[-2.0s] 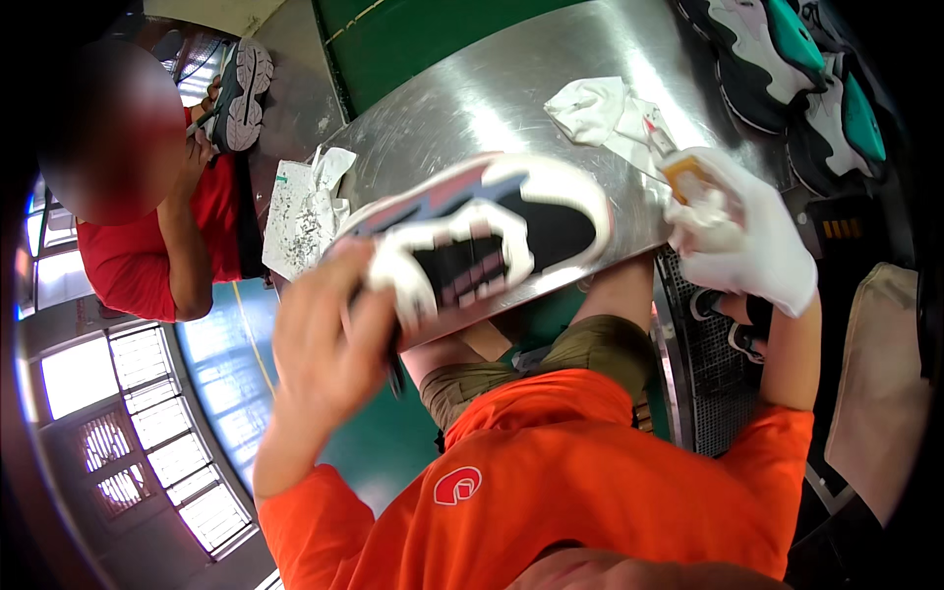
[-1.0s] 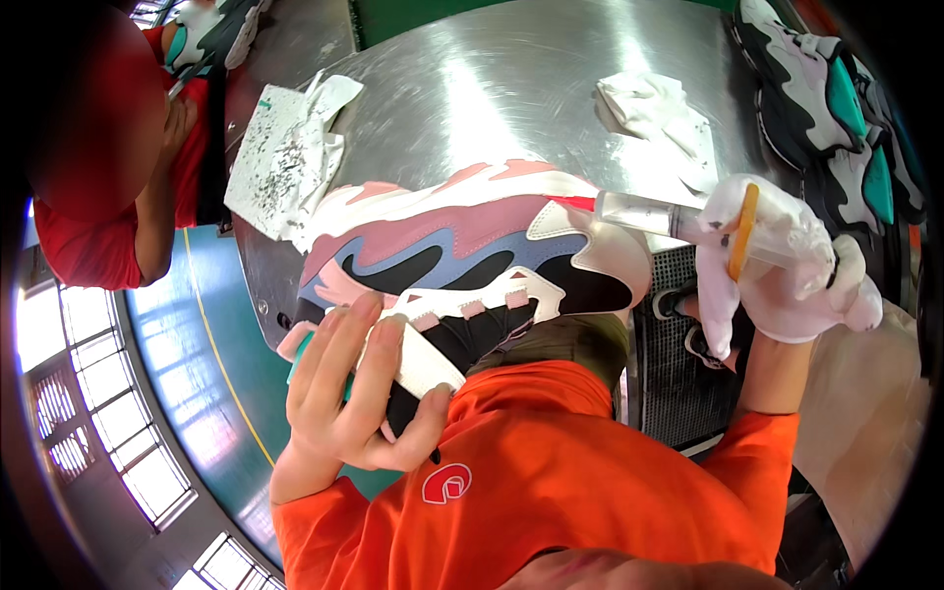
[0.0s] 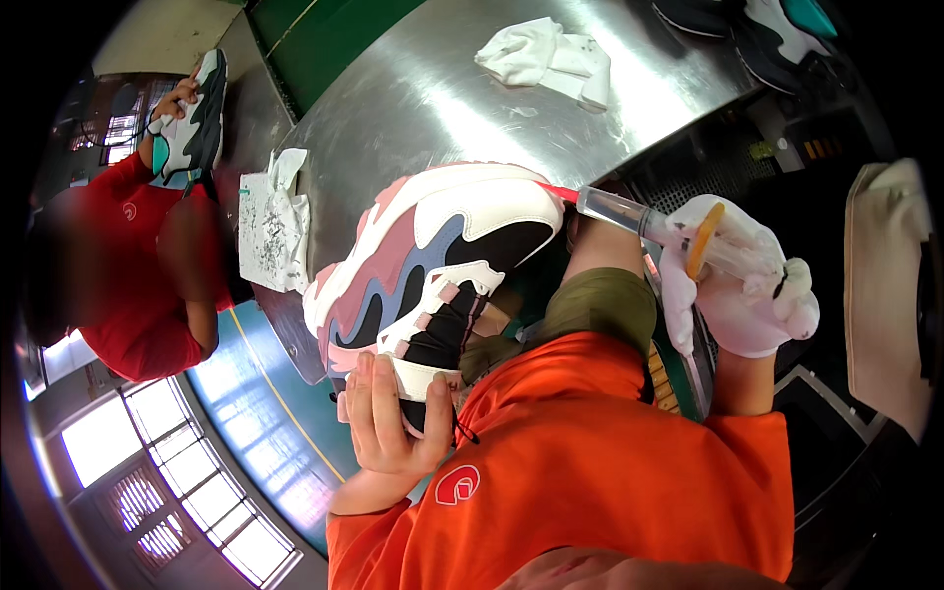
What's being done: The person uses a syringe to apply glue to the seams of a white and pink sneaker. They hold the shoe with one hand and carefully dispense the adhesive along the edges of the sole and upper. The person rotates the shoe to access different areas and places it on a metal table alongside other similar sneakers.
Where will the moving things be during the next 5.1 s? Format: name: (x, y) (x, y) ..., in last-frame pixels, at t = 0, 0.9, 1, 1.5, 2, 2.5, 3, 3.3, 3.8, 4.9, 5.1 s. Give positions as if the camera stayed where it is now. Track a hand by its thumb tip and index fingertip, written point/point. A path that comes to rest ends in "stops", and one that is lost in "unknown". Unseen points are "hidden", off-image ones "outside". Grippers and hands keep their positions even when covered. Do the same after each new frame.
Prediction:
pink, blue and black sneaker: (428, 273) (418, 261) (417, 249) (406, 212) (405, 204) (415, 213) (390, 278) (387, 288) (360, 296) (362, 272) (361, 270)
glue syringe with red tip: (642, 221) (613, 258) (605, 248) (573, 239) (571, 230) (632, 189) (580, 5) (546, 121) (600, 86) (378, 139) (344, 166)
left hand: (429, 376)/(433, 368) (400, 355)/(397, 338) (391, 347)/(373, 320) (360, 299)/(302, 233) (359, 287)/(302, 216) (370, 314)/(317, 258) (379, 376)/(375, 372) (386, 371)/(375, 371) (392, 357)/(382, 363) (418, 374)/(389, 357) (416, 372)/(387, 357)
right hand: (795, 324)/(650, 224) (675, 461)/(621, 281) (655, 450)/(612, 284) (588, 383)/(579, 295) (586, 369)/(574, 265) (625, 350)/(636, 236) (475, 175)/(545, 32) (506, 282)/(544, 139) (632, 186)/(602, 75) (338, 78)/(302, 46) (309, 120)/(264, 101)

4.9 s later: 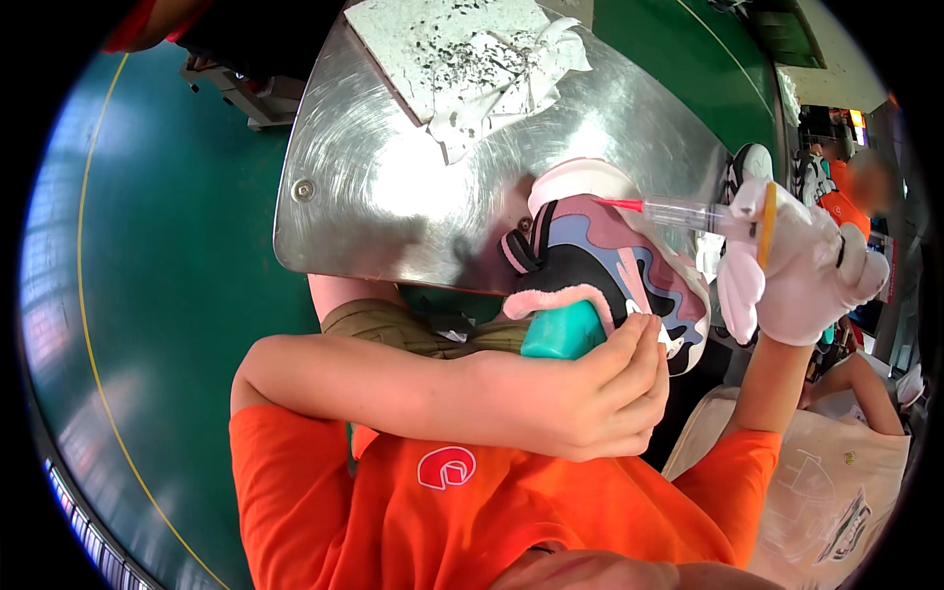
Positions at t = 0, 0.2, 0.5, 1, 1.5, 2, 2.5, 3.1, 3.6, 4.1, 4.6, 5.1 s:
pink, blue and black sneaker: (612, 265) (610, 262) (605, 259) (605, 260) (606, 259) (587, 261) (585, 262) (599, 260) (632, 219) (741, 65) (751, 92) (751, 92)
white and lilac sneaker with black sole: (758, 222) (758, 222) (758, 222) (758, 222) (758, 222) (758, 222) (758, 222) (758, 222) (758, 222) (758, 222) (758, 222) (773, 209)
glue syringe with red tip: (701, 217) (693, 207) (685, 203) (686, 206) (713, 153) (586, 115) (587, 112) (737, 278) (716, 272) (681, 264) (706, 268) (688, 261)
left hand: (611, 396)/(634, 378) (612, 394)/(634, 378) (610, 390)/(636, 375) (615, 388)/(637, 372) (613, 390)/(637, 374) (609, 394)/(633, 375) (608, 395)/(634, 378) (598, 355)/(639, 366) (656, 285)/(695, 295) (768, 77)/(788, 63) (816, 177)/(781, 142) (803, 199)/(797, 164)
right hand: (759, 205)/(800, 217) (741, 189)/(791, 202) (751, 189)/(784, 189) (762, 195)/(800, 183) (771, 269)/(780, 171) (624, 319)/(590, 160) (616, 286)/(595, 152) (734, 324)/(730, 262) (693, 328)/(715, 270) (650, 348)/(669, 275) (674, 328)/(704, 276) (654, 288)/(678, 251)

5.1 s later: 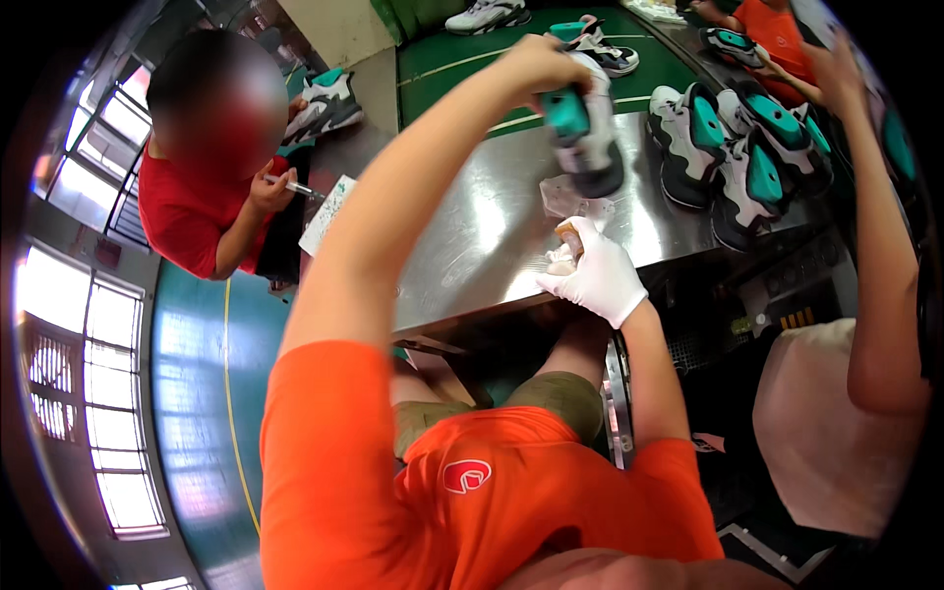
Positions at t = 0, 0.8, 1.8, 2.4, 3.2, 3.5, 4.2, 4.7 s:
white and lilac sneaker with black sole: (584, 125) (400, 294) (387, 287) (398, 296) stops
glue syringe with red tip: (569, 236) (566, 227) (516, 233) (530, 244) (532, 254) (529, 263) (510, 264) (507, 273)
left hand: (590, 86)/(574, 72) (358, 341)/(366, 326) (358, 318)/(357, 306) (362, 330)/(359, 310) (358, 324)/(362, 307) (369, 350)/(371, 331) (380, 358)/(375, 333) (379, 351)/(380, 331)
right hand: (543, 279)/(564, 237) (576, 281)/(567, 234) (610, 183)/(584, 175) (638, 180)/(609, 193) (642, 230)/(625, 249) (636, 258)/(605, 270) (591, 288)/(525, 273) (562, 321)/(528, 281)

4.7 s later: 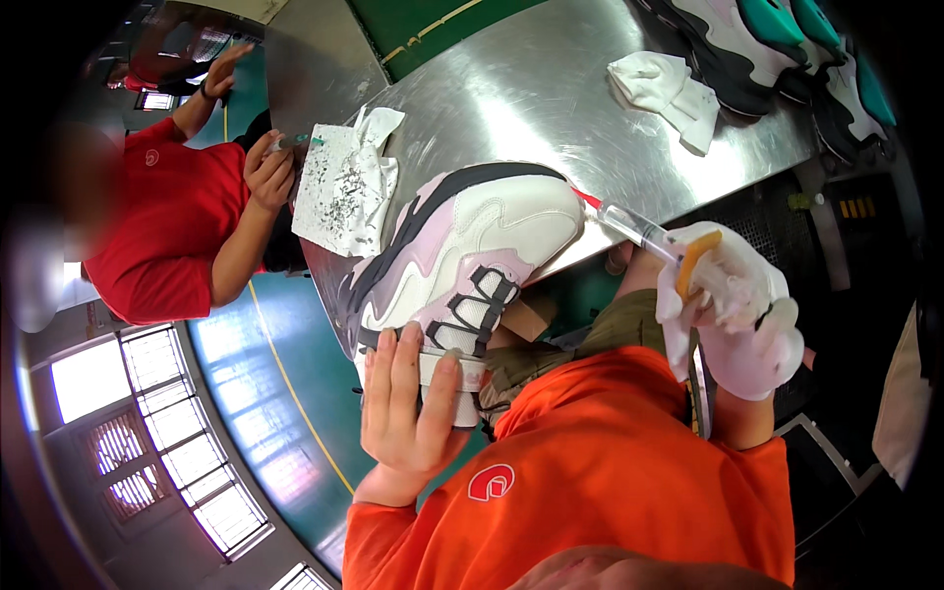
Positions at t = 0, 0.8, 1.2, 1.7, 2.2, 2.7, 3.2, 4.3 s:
white and lilac sneaker with black sole: (457, 273) (435, 215) (435, 211) (417, 237) (428, 259) (419, 237) (422, 210) (443, 206)
glue syringe with red tip: (646, 235) (585, 235) (580, 243) (687, 168) (646, 72) (579, 34) (504, 79) (503, 100)
left hand: (452, 370)/(447, 352) (382, 296)/(339, 227) (379, 300)/(352, 218) (526, 197)/(515, 152) (362, 221)/(325, 101) (378, 172)/(354, 67) (313, 171)/(311, 101) (298, 174)/(314, 118)
right hand: (768, 346)/(667, 235) (616, 385)/(594, 273) (605, 379)/(582, 291) (684, 307)/(687, 200) (897, 212)/(720, 28) unknown

